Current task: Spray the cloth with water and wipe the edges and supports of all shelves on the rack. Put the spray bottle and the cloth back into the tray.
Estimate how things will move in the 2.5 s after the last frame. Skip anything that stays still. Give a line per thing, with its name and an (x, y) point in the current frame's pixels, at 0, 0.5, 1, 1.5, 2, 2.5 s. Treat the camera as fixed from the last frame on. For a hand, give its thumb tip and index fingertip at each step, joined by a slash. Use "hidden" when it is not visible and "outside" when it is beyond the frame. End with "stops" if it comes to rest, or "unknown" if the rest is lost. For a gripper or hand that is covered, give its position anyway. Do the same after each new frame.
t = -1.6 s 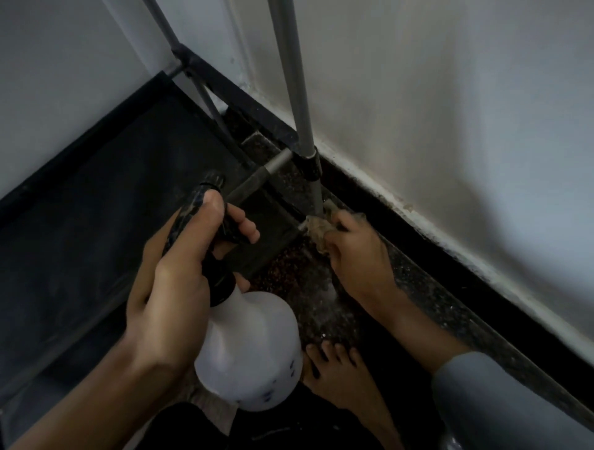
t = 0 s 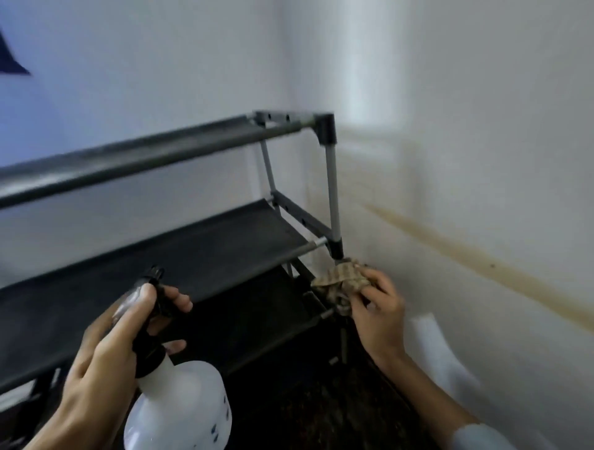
white spray bottle with black nozzle: (173, 394) outside hidden hidden hidden hidden
brown striped cloth: (341, 283) (301, 138) (148, 207) (28, 317) hidden hidden
left hand: (152, 302)/(183, 296) outside unknown
right hand: (346, 289)/(347, 275) (321, 102)/(301, 98) (82, 70)/(135, 160) outside unknown

